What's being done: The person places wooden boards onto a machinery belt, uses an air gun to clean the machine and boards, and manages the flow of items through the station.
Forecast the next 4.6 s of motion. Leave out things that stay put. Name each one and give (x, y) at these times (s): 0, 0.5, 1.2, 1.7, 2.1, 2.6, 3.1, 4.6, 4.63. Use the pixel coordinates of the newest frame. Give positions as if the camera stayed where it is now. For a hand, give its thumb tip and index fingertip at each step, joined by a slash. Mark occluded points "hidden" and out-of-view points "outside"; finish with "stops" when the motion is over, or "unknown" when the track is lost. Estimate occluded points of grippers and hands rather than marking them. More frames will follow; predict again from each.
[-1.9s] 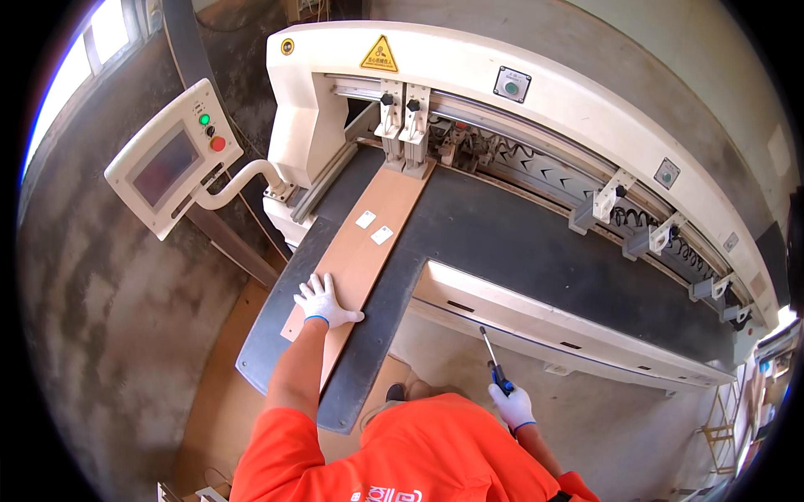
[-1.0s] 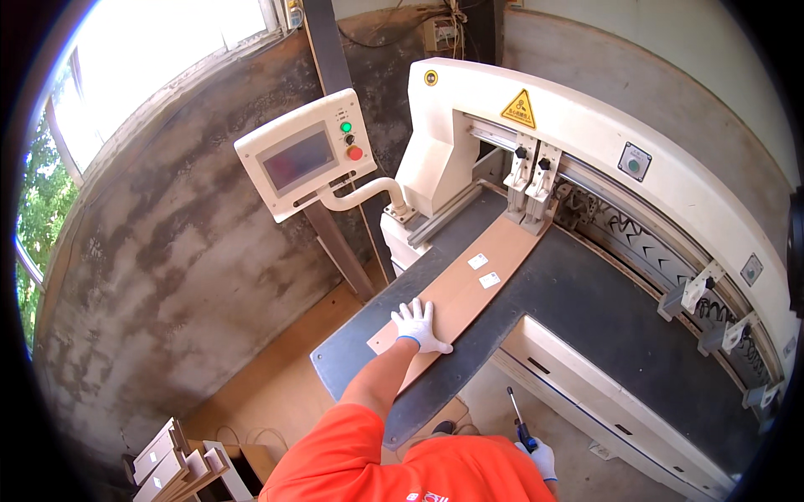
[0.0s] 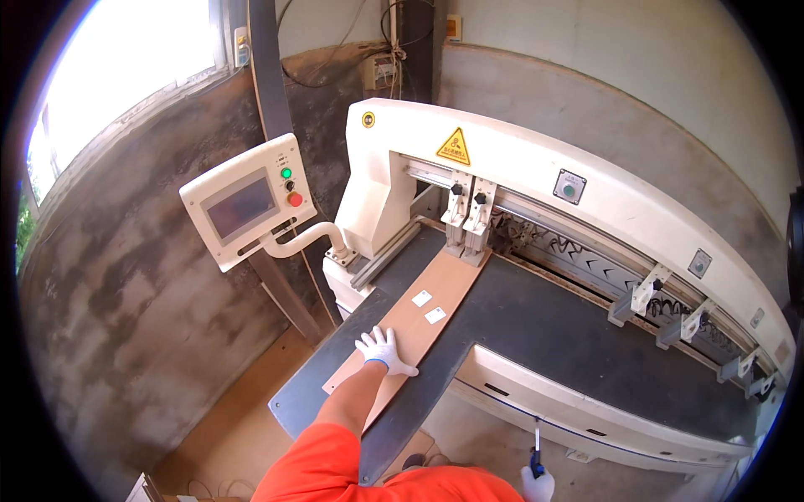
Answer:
blue and black air gun: (535, 459) (529, 443) (445, 352) (458, 384) (507, 460) (538, 472) (573, 453) (414, 393) (412, 392)
shorter wooden board with label: (411, 306) (412, 307) (407, 380) (380, 398) (421, 428) (466, 425) (509, 409) (417, 346) (417, 348)
longer wooden board with label: (425, 326) (424, 328) (407, 411) (365, 424) (383, 429) (429, 429) (485, 417) (374, 367) (373, 368)
left hand: (413, 374)/(386, 329) (411, 376)/(388, 332) (364, 455)/(363, 407) (331, 434)/(331, 405) (402, 469)/(410, 444) (442, 472)/(427, 451) (508, 472)/(494, 454) (352, 456)/(339, 410) (345, 461)/(334, 416)
right hand: (527, 468)/(532, 472) (516, 452)/(521, 457) (457, 358)/(460, 358) (466, 405)/(471, 402) (504, 479)/(500, 477) (532, 491)/(528, 487) (559, 472)/(557, 469) (400, 405)/(404, 412) (399, 407)/(403, 413)

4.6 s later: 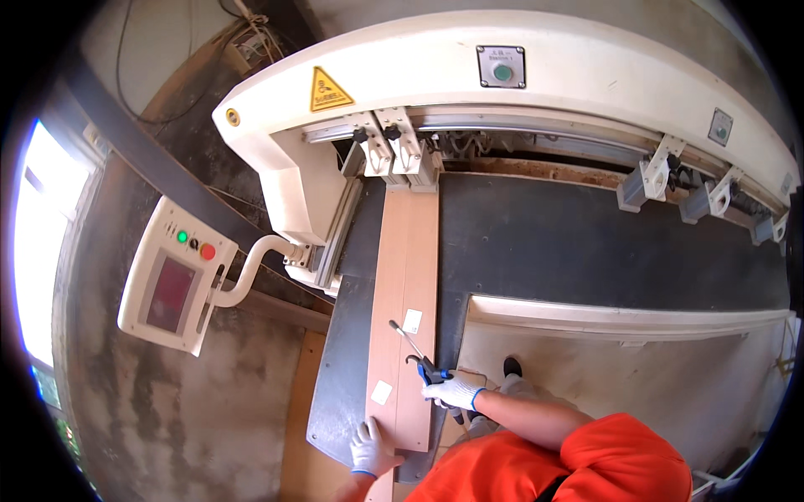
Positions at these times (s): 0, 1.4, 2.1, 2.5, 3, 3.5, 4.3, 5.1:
blue and black air gun: (430, 370) (408, 288) (521, 202) (524, 167) (505, 329) (532, 135) (613, 328) (608, 396)
shorter wooden board with label: (417, 316) (419, 265) (407, 293) (405, 295) stops
longer wooden board with label: (384, 354) (365, 317) (373, 320) (376, 319) (375, 322) (377, 313) (377, 317) (364, 342)
left hand: (399, 457)/(368, 419) (368, 432)/(338, 399) (372, 419)/(352, 381) (372, 415)/(356, 373) (372, 413)/(357, 373) (374, 406)/(357, 367) (375, 405)/(357, 371) (371, 450)/(343, 454)
right hand: (421, 392)/(429, 396) (406, 307)/(411, 315) (503, 208)/(514, 202) (508, 179)/(519, 191) (494, 341)/(510, 341) (521, 152)/(539, 153) (598, 339)/(604, 346) (599, 411)/(603, 412)

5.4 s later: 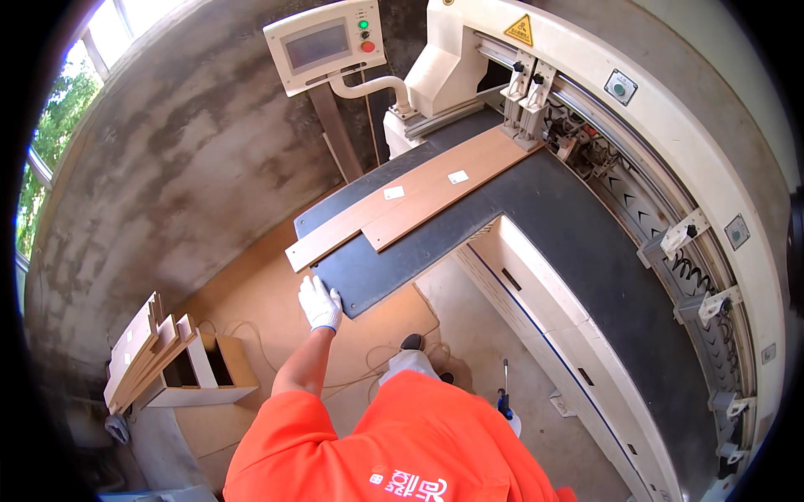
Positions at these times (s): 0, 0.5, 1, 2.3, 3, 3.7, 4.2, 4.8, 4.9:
blue and black air gun: (504, 403) (529, 399) (486, 365) (639, 292) (521, 300) (509, 289) (485, 250) (487, 232) (483, 227)
shorter wooden board with label: (457, 181) (457, 181) (457, 181) (457, 181) (457, 181) (455, 176) (477, 219) (476, 208) (470, 199)
longer wooden board with label: (401, 190) (399, 190) (404, 190) (392, 194) (398, 191) (414, 181) (434, 219) (431, 210) (421, 204)
left hand: (334, 291)/(314, 277) (341, 270)/(336, 247) (359, 240)/(354, 208) (342, 247)/(333, 227) (342, 252)/(330, 231) (428, 209)/(406, 178) (431, 272)/(420, 229) (414, 269)/(434, 244) (409, 263)/(427, 237)
right hand: (495, 410)/(499, 413) (514, 409)/(518, 411) (479, 370)/(482, 374) (657, 273)/(643, 267) (510, 298)/(504, 311) (503, 295)/(508, 304) (477, 249)/(473, 252) (475, 230)/(474, 237) (468, 223)/(469, 233)

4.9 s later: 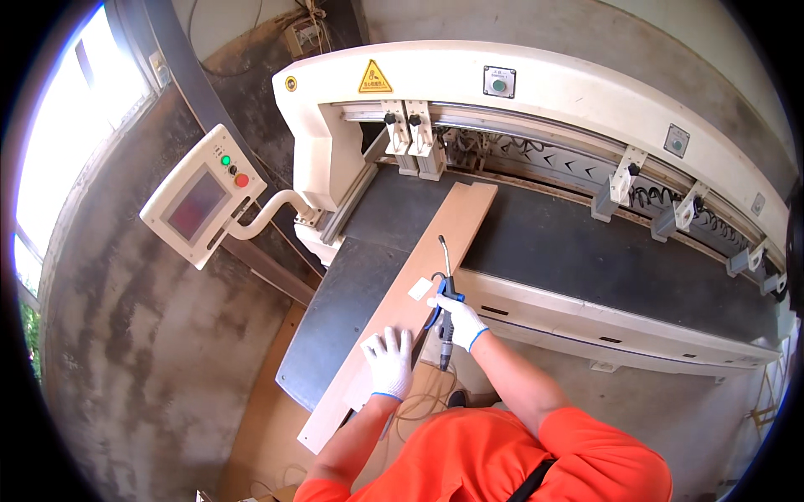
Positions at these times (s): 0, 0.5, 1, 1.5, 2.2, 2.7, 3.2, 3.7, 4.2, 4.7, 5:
blue and black air gun: (447, 291) (517, 306) (489, 325) (653, 317) (690, 355) (609, 375) (460, 442) (358, 458) (326, 472) (390, 396) (490, 342)
shorter wooden board with label: (422, 286) (406, 273) (533, 292) (681, 306) (713, 298) (698, 306) stops
longer wooden board with label: (381, 315) (338, 369) (421, 359) (569, 295) (649, 290) (630, 289) stops
narrow wooden board with label: outside outside outside outside outside outside outside outside outside (277, 477) (351, 381)
narrow wooden board with label: hidden hidden hidden hidden hidden hidden outside outside outside (292, 486) (361, 391)
left hand: (401, 360)/(403, 329) (385, 348)/(361, 313) (463, 357)/(464, 310) (580, 325)/(590, 286) (625, 318)/(627, 293) (444, 369)/(443, 367) (341, 487)/(343, 483) outside (268, 494)/(270, 490) (282, 466)/(286, 456) (328, 390)/(335, 380)
right hand: (432, 296)/(437, 304) (506, 306)/(505, 320) (481, 324)/(471, 330) (653, 313)/(646, 316) (687, 356)/(687, 373) (614, 391)/(614, 390) (474, 452)/(477, 444) (372, 469)/(379, 467) (330, 483)/(336, 480) (379, 405)/(387, 407) (476, 350)/(478, 352)

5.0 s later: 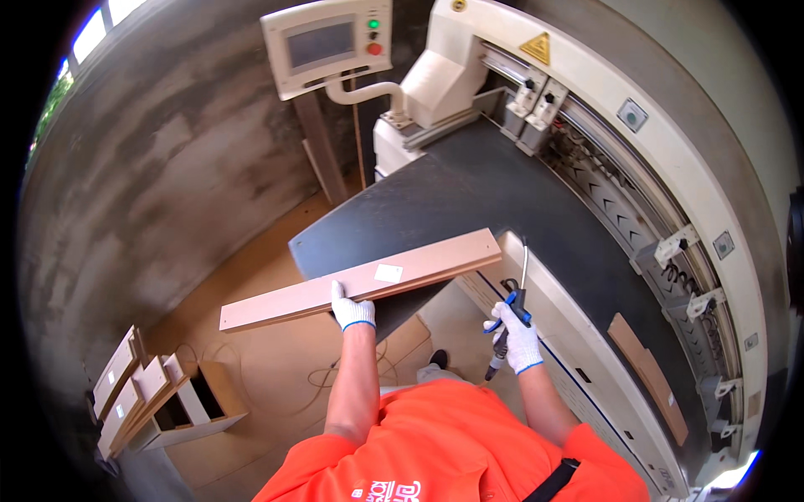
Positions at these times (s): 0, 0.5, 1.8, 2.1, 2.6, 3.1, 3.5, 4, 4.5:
blue and black air gun: (515, 305) (567, 315) (558, 349) (504, 362) (521, 334) (511, 278) (515, 264) (525, 285) (551, 271)
narrow wooden board with label: (367, 279) (474, 225) (500, 242) (504, 235) (474, 187) (474, 198) (481, 173) (492, 162) (487, 165)
narrow wooden board with label: (371, 294) (461, 242) (441, 245) (441, 245) (441, 245) (463, 233) (470, 209) (470, 192) (464, 191)
left hand: (331, 280)/(340, 275) (427, 268)/(421, 230) (442, 225)/(468, 213) (488, 233)/(479, 206) (422, 230)/(440, 201) (430, 278)/(428, 225) (445, 247)/(434, 203) (451, 223)/(438, 181) (446, 221)/(436, 179)
right hand: (501, 306)/(498, 310) (556, 311)/(549, 313) (547, 348)/(546, 353) (494, 367)/(484, 365) (510, 333)/(508, 340) (502, 277)/(502, 292) (505, 266)/(506, 278) (518, 282)/(515, 296) (547, 265)/(542, 275)

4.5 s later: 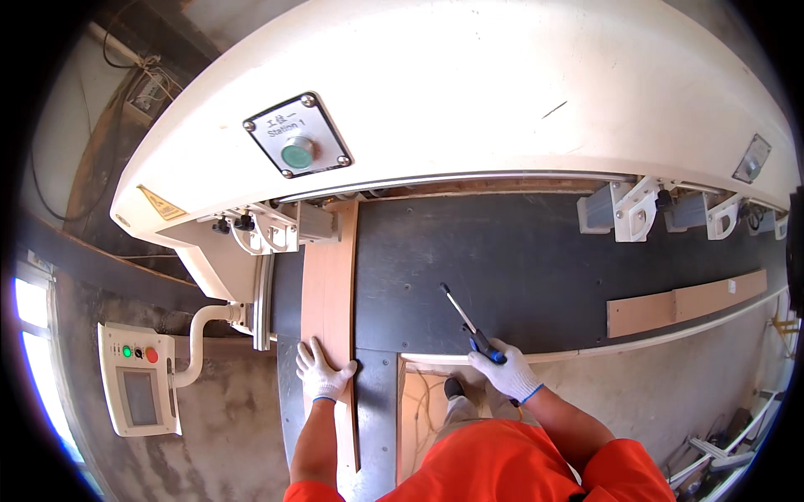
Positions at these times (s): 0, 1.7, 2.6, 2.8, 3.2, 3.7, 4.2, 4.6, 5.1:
blue and black air gun: (485, 346) (457, 359) (474, 415) (487, 400) (511, 386) (506, 383) (509, 412) (488, 423) (500, 414)
narrow wooden board with label: (314, 320) (313, 337) (311, 373) (312, 370) (313, 371) (313, 363) (312, 351) stops
narrow wooden board with label: (339, 323) (337, 342) (340, 388) (340, 384) (338, 373) (339, 371) (336, 356) stops
left hand: (354, 367)/(309, 340) (349, 362)/(318, 347) (357, 451)/(323, 455) (360, 419)/(325, 415) (357, 389)/(334, 378) (362, 397)/(313, 380) (358, 387)/(311, 365) stops
right hand: (471, 357)/(479, 353) (443, 369)/(472, 367) (471, 428)/(489, 421) (483, 415)/(497, 412) (499, 396)/(510, 402) (496, 395)/(507, 391) (498, 422)/(510, 417) (477, 436)/(493, 423) (485, 424)/(505, 419)

